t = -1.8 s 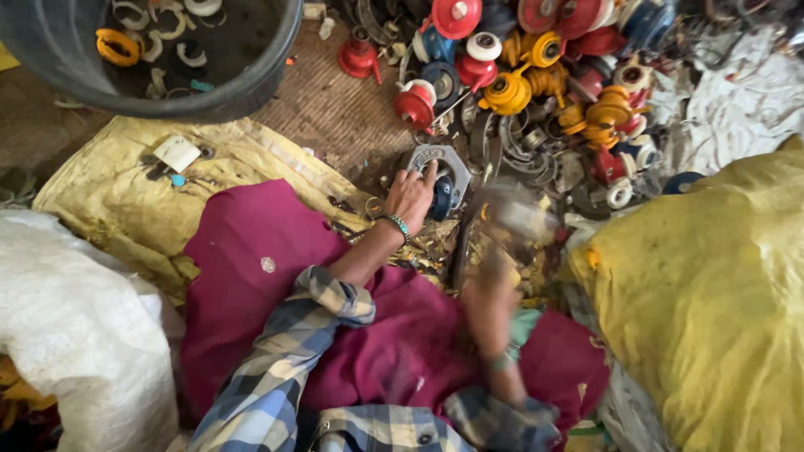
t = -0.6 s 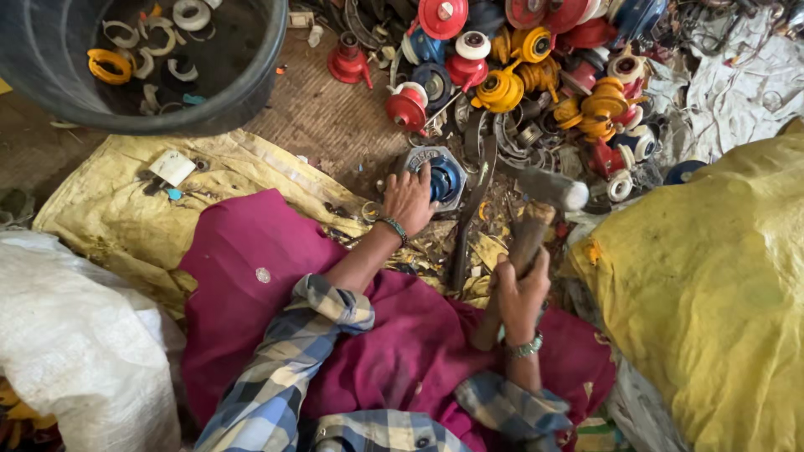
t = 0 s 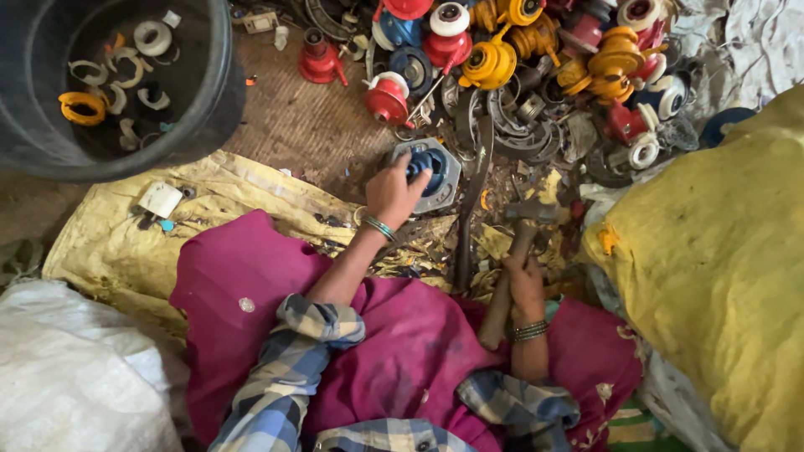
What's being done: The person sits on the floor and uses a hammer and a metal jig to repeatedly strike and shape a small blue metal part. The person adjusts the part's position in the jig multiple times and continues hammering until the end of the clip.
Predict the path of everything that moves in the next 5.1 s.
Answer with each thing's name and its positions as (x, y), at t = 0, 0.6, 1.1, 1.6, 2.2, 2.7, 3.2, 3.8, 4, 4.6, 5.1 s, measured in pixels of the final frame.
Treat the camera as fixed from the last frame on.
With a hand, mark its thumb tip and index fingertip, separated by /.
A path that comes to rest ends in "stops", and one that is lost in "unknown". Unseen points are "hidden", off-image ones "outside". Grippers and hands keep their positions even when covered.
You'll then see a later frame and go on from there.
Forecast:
wooden-handled hammer: (518, 255) (542, 238) stops
round blue metal part with disc cover: (423, 169) (468, 219) (490, 229) (498, 229) (490, 224) (500, 230) (502, 232) (498, 224) (498, 227) (497, 232) (491, 227)
left hand: (428, 172)/(409, 155) (452, 196)/(461, 205) (485, 224)/(478, 210) (492, 221)/(490, 206) (492, 228)/(486, 199) (492, 243)/(509, 206) (491, 243)/(499, 203) (487, 226)/(495, 198) (492, 235)/(502, 202) (493, 238)/(500, 203) (486, 225)/(493, 199)
right hand: (506, 258)/(509, 253) (453, 258)/(503, 188) (481, 256)/(506, 201) (475, 253)/(515, 204) (464, 259)/(531, 206) (510, 241)/(507, 207) (498, 253)/(510, 211) (482, 252)/(515, 202) (478, 259)/(522, 204) (472, 254)/(516, 207) (466, 249)/(508, 209)

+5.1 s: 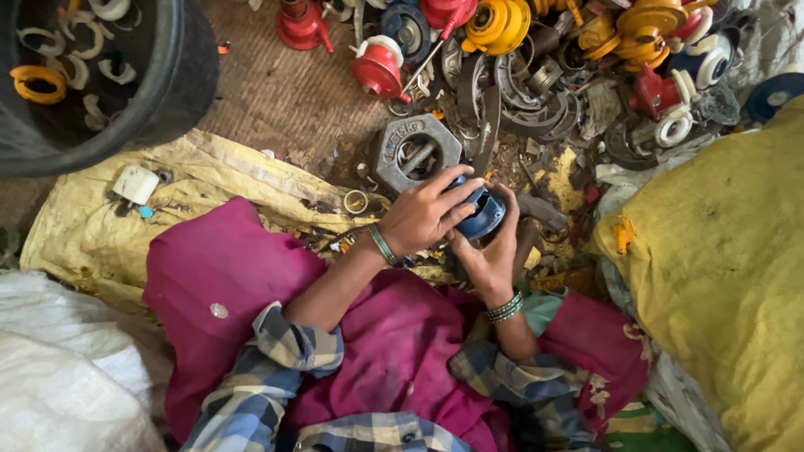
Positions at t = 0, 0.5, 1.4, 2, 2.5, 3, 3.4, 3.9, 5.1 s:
wooden-handled hammer: (528, 235) (528, 235) (528, 235) (528, 235) (515, 251) (509, 258) (505, 247) (431, 218) (594, 254)
round blue metal part with disc cover: (477, 210) (547, 201) (466, 178) (464, 166) (410, 138) (396, 160) (400, 160) (407, 162) (416, 159)
left hand: (472, 209)/(480, 179) (393, 101)/(389, 71) (408, 96)/(407, 80) (472, 189)/(461, 138) (418, 163)/(385, 102) (422, 195)/(402, 145) (422, 194)/(397, 146) (429, 190)/(383, 128) (436, 192)/(384, 132)
right hand: (450, 233)/(498, 189) (528, 226)/(591, 189) (451, 186)/(483, 164) (504, 198)/(504, 173) (515, 229)/(507, 228) (512, 214)/(510, 213) (494, 231)/(510, 209) (438, 230)/(460, 197) (523, 240)/(576, 222)

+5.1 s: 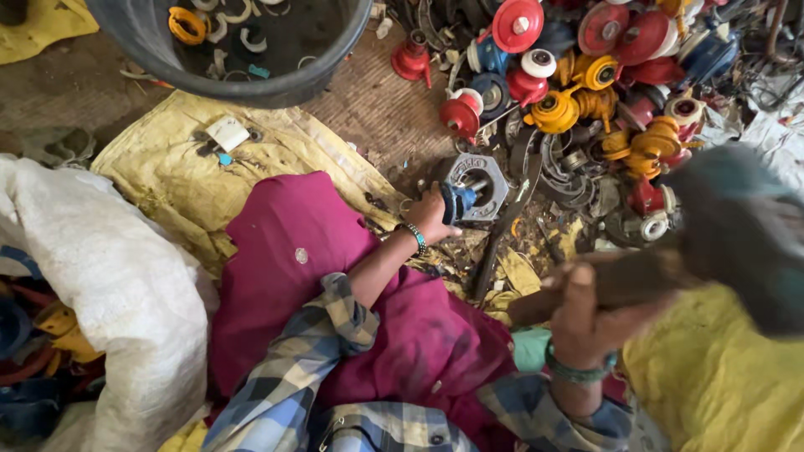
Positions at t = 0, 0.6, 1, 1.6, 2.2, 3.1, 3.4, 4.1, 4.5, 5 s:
wooden-handled hammer: (653, 270) (556, 250) (467, 224) (469, 235) (527, 276) (526, 260) stops
round blue metal part with disc cover: (455, 202) (455, 205) (448, 215) (451, 225) (463, 194) (486, 228) (465, 218) (447, 194) (444, 189) (431, 195)
left hand: (464, 234)/(434, 173) (462, 237)/(437, 184) (468, 231)/(446, 173) (468, 243)/(454, 207) (457, 213)/(452, 184) (498, 236)/(493, 210) (461, 188)/(465, 216) (455, 177)/(438, 167) (454, 182)/(440, 156) (439, 181)/(438, 153)
right hand: (570, 271)/(614, 265) (519, 270)/(554, 255) (461, 244)/(479, 232) (464, 256)/(481, 246) (525, 263)/(514, 270) (475, 257)/(496, 242) (505, 259)/(487, 241) (516, 258)/(499, 236) (487, 257)/(524, 237) (478, 251)/(521, 232)

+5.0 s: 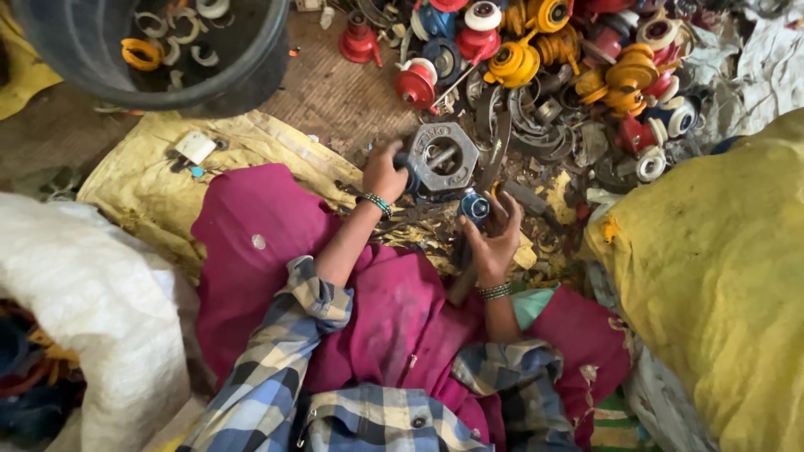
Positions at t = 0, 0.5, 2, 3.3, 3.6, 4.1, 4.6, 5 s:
round blue metal part with disc cover: (406, 172) (395, 177) (395, 177) (419, 191) (455, 200) (472, 205) (476, 208) (466, 204)
blue metal valve body piece: (475, 207) (453, 208) hidden hidden hidden hidden hidden hidden
left hand: (411, 157)/(405, 129) (462, 201)/(464, 184) (159, 102)/(187, 71) (412, 187)/(403, 178) (451, 207)/(441, 186) (454, 210)/(464, 193) (455, 230)/(478, 183) (459, 202)/(460, 190)
right hand: (462, 220)/(503, 193) (449, 222)/(484, 190) (492, 195)/(501, 173) (456, 225)/(461, 210) (459, 224)/(460, 205) (466, 233)/(482, 212) (471, 230)/(524, 205) (470, 227)/(487, 207)

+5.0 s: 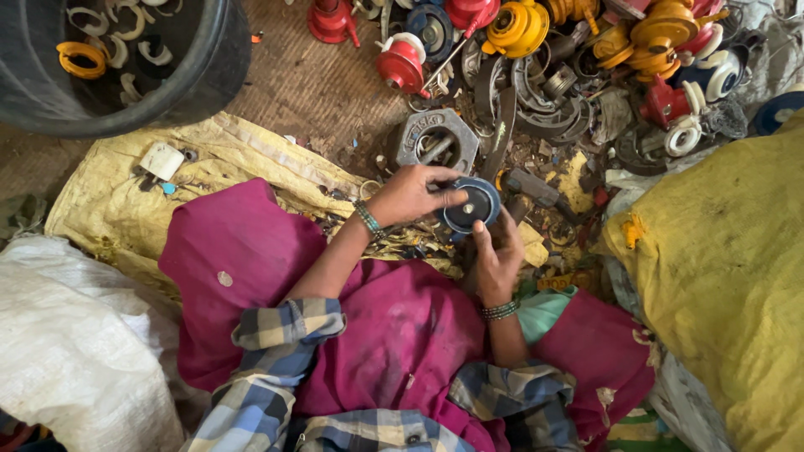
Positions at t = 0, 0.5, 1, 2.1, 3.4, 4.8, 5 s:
wooden-handled hammer: (515, 216) (515, 216) (515, 216) (508, 220) (553, 247) (518, 227) (498, 230)
round blue metal part with disc cover: (470, 206) (467, 205) (466, 203) (445, 171) (460, 174) (459, 173) (450, 159)
left hand: (463, 200)/(465, 182) (458, 196)/(459, 180) (467, 216)/(480, 182) (438, 174)/(442, 158) (438, 176)/(456, 138) (442, 165)/(448, 131) (437, 162)/(439, 123)
right hand: (477, 221)/(496, 199) (481, 219)/(486, 200) (476, 219)/(490, 198) (502, 215)/(495, 217) (509, 278)/(537, 257) (485, 252)/(502, 234) (478, 251)/(498, 229)

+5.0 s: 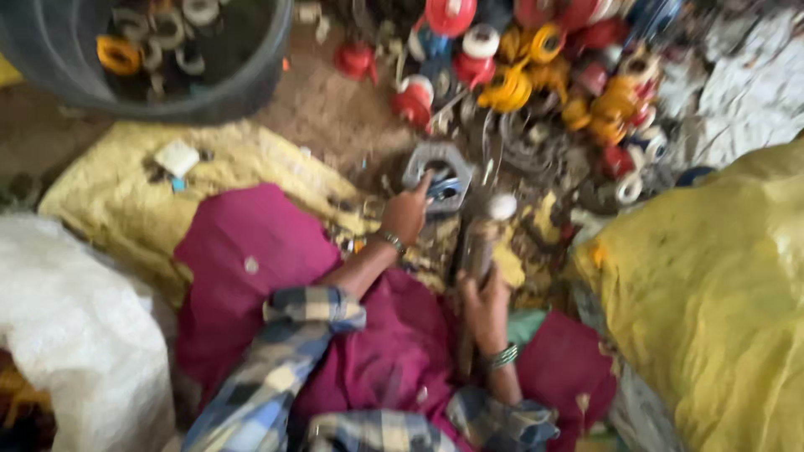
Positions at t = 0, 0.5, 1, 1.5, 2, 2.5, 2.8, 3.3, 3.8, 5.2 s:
wooden-handled hammer: (481, 254) (470, 255) (541, 265) (624, 274) (500, 265) (480, 280) (483, 281) (674, 281) (455, 212) (481, 275)
round blue metal part with disc cover: (442, 188) (444, 196) (451, 204) (453, 205) (452, 201) (440, 177) (438, 184) (439, 184) hidden (457, 174)
left hand: (428, 192)/(433, 159) (438, 203)/(448, 171) (432, 202)/(450, 176) (432, 203)/(451, 175) (437, 206)/(445, 169) (421, 190)/(445, 171) (423, 187)/(441, 177) (376, 119)/(356, 97) (365, 112)/(343, 93) (453, 171)/(443, 166)
right hand: (463, 271)/(480, 254) (459, 269)/(480, 248) (501, 275)/(523, 262) (546, 290)/(579, 274) (487, 272)/(489, 270) (472, 276)/(472, 277) (472, 275)/(473, 275) (599, 301)/(623, 273) (447, 233)/(461, 229) (482, 263)/(473, 269)

